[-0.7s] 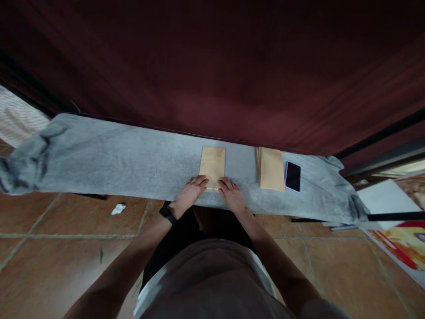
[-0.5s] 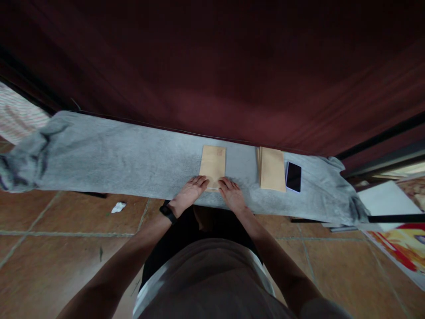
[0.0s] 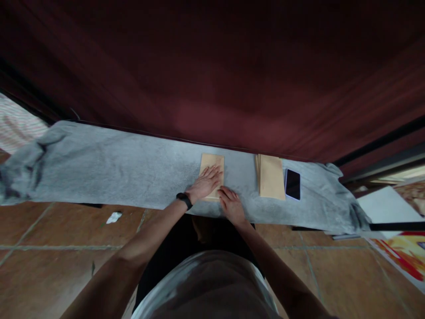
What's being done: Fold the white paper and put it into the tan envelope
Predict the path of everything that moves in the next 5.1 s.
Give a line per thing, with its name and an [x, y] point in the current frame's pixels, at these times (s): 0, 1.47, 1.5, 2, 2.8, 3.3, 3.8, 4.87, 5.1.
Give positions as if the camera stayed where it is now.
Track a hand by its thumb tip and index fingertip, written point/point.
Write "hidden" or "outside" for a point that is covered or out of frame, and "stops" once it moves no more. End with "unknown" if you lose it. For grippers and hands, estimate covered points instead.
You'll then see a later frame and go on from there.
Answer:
tan envelope: [212, 175] [212, 175] [212, 175] [212, 175] [212, 175] [212, 175] [212, 175] [221, 176] [217, 177]
left hand: [218, 182]/[222, 174] [207, 202]/[211, 195] [207, 201]/[211, 195] [208, 196]/[212, 194] [206, 209]/[206, 194] [208, 210]/[210, 196] [203, 201]/[203, 194] [212, 195]/[209, 184] [206, 197]/[206, 185]
right hand: [221, 199]/[217, 192] [220, 202]/[217, 197] [221, 201]/[217, 196] [216, 202]/[212, 195] [219, 210]/[216, 197] [215, 208]/[213, 197] [217, 208]/[217, 196] [218, 197]/[217, 200] [220, 203]/[215, 200]

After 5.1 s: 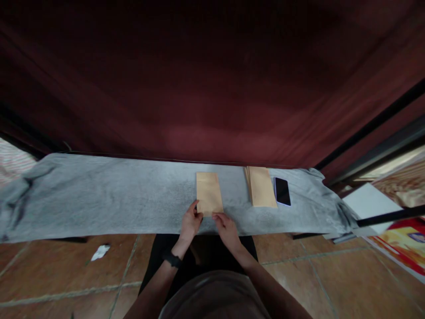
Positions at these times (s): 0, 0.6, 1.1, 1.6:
left hand: [200, 214]/[200, 202] [219, 195]/[221, 186] [216, 189]/[220, 181] [212, 223]/[216, 209]
right hand: [214, 219]/[209, 216] [211, 228]/[209, 213] [212, 226]/[209, 211] [215, 228]/[212, 215]

